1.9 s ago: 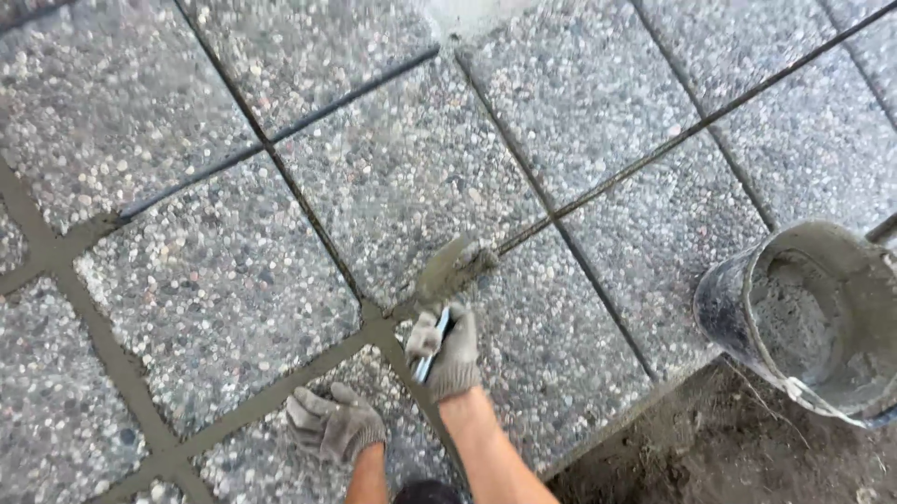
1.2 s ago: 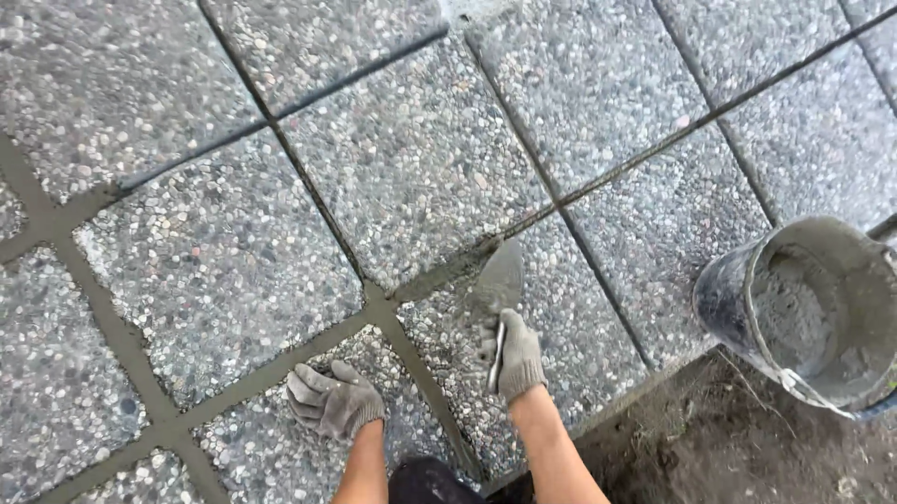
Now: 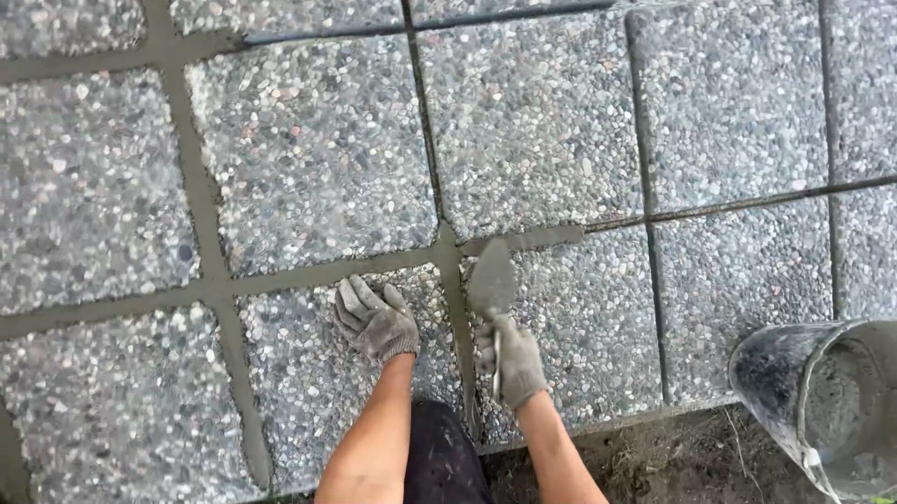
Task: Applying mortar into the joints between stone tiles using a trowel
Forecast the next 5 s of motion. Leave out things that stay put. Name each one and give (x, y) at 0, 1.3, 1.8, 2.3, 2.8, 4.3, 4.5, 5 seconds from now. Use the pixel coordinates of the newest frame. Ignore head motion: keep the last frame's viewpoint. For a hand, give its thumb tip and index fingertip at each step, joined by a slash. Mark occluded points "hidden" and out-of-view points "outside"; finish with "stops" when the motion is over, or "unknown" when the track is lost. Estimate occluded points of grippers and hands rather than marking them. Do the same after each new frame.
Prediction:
metal pointing trowel: (492, 291) (789, 364) outside outside outside outside outside outside
left hand: (387, 288)/(351, 279) (386, 320)/(372, 309) (648, 168)/(633, 173) outside outside outside outside (867, 495)/(845, 470)
right hand: (490, 315)/(477, 332) (808, 413)/(778, 431) outside outside outside outside outside outside

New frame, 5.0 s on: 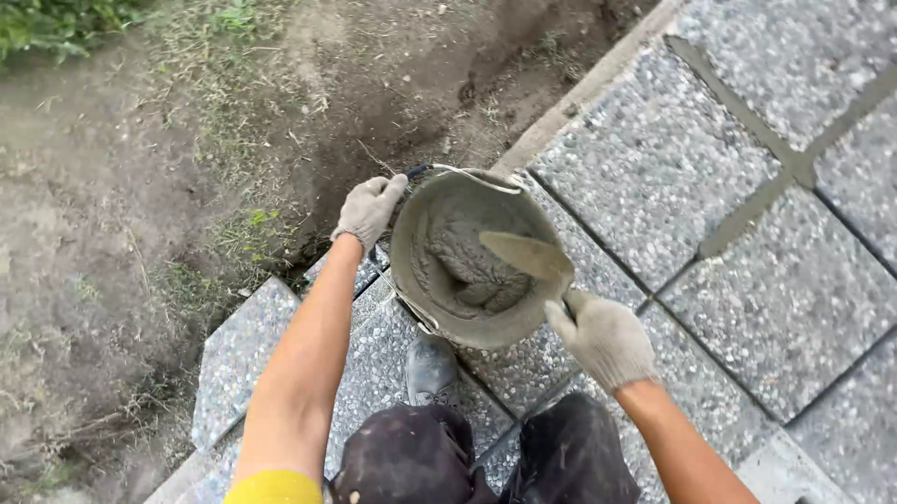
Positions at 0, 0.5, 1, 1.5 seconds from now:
metal pointing trowel: (535, 260) (474, 289) (508, 299) (475, 305)
left hand: (409, 182)/(402, 199) (428, 182)/(417, 201) (427, 197)/(413, 215) (432, 196)/(416, 214)
right hand: (548, 310)/(568, 321) (498, 310)/(516, 320) (525, 334)/(542, 348) (496, 338)/(506, 358)

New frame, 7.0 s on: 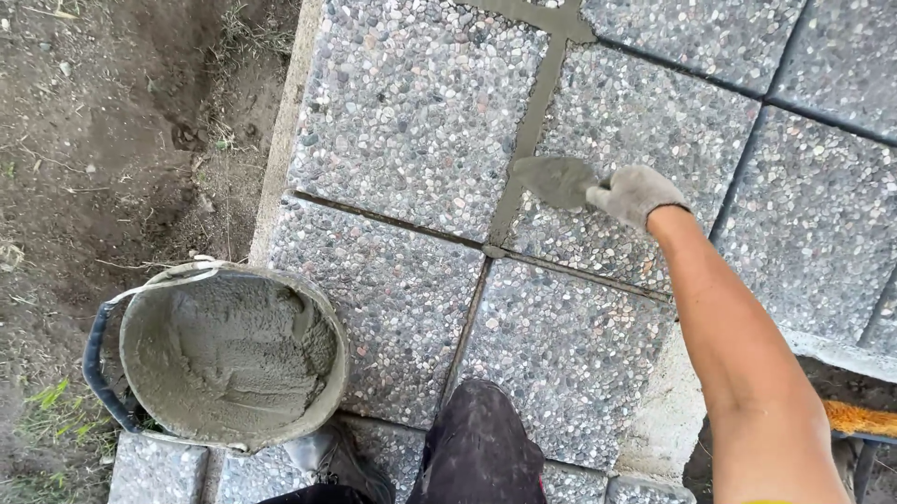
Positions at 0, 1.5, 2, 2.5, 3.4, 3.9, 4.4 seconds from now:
metal pointing trowel: (563, 183) (534, 262) (535, 261) (451, 273) (290, 372) (255, 403) (453, 295)
right hand: (589, 199)/(606, 207) (550, 308)/(564, 302) (549, 302)/(564, 298) (485, 330)/(500, 326) (315, 398)/(351, 395) (297, 400)/(322, 412) (477, 332)/(483, 350)

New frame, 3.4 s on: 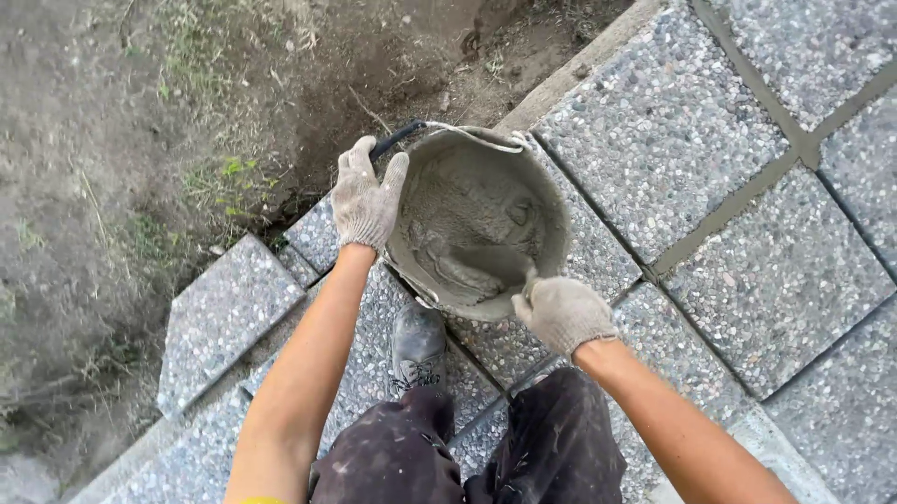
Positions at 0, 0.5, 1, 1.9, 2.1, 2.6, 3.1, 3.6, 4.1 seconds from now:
metal pointing trowel: (502, 265) (466, 271) (641, 284) (626, 253) (633, 254) (645, 307) (645, 298) (630, 243) (628, 243)
right hand: (520, 295)/(537, 310) (504, 287)/(516, 309) (647, 322)/(644, 338) (627, 299)/(644, 304) (638, 299)/(645, 325) (641, 328)/(624, 336) (638, 322)/(624, 334) (625, 271)/(619, 283) (623, 270)/(635, 282)

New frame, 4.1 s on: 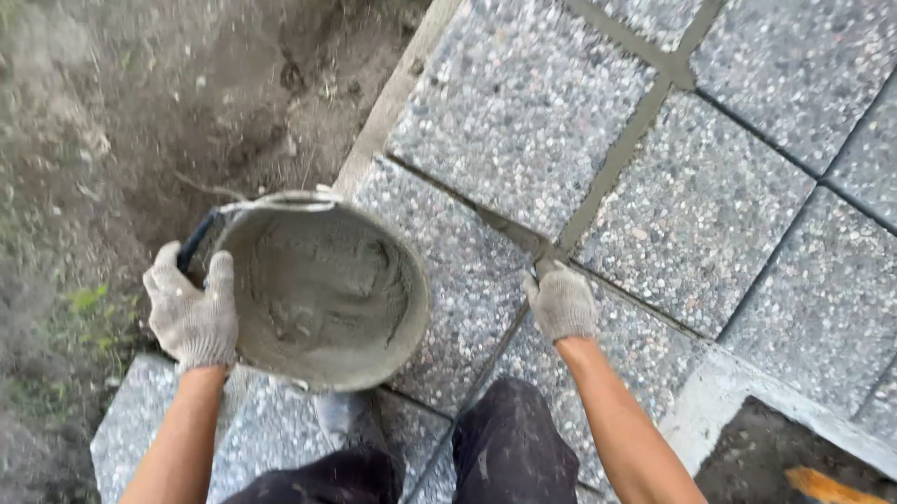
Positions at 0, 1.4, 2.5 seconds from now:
metal pointing trowel: (521, 237) (532, 267) (503, 211)
left hand: (220, 250)/(173, 239) (235, 252)/(164, 238) (232, 269)/(168, 235)
right hand: (522, 268)/(541, 273) (524, 291)/(517, 309) (505, 262)/(514, 266)

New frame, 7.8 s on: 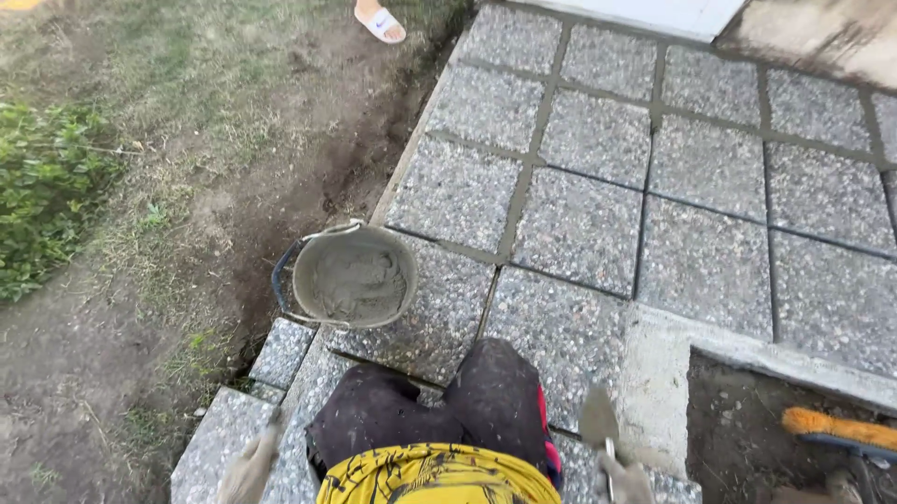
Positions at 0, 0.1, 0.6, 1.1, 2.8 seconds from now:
metal pointing trowel: (600, 424) (591, 405) (557, 370) (551, 365) (576, 367)
left hand: (279, 429)/(275, 435) (292, 397)/(287, 402) (401, 357)/(390, 354) (407, 361)/(389, 364) (256, 500)/(246, 497)
right hand: (586, 449)/(600, 440) (595, 437)/(601, 424) (558, 379)/(569, 381) (544, 374)/(561, 390) (568, 423)/(561, 414)

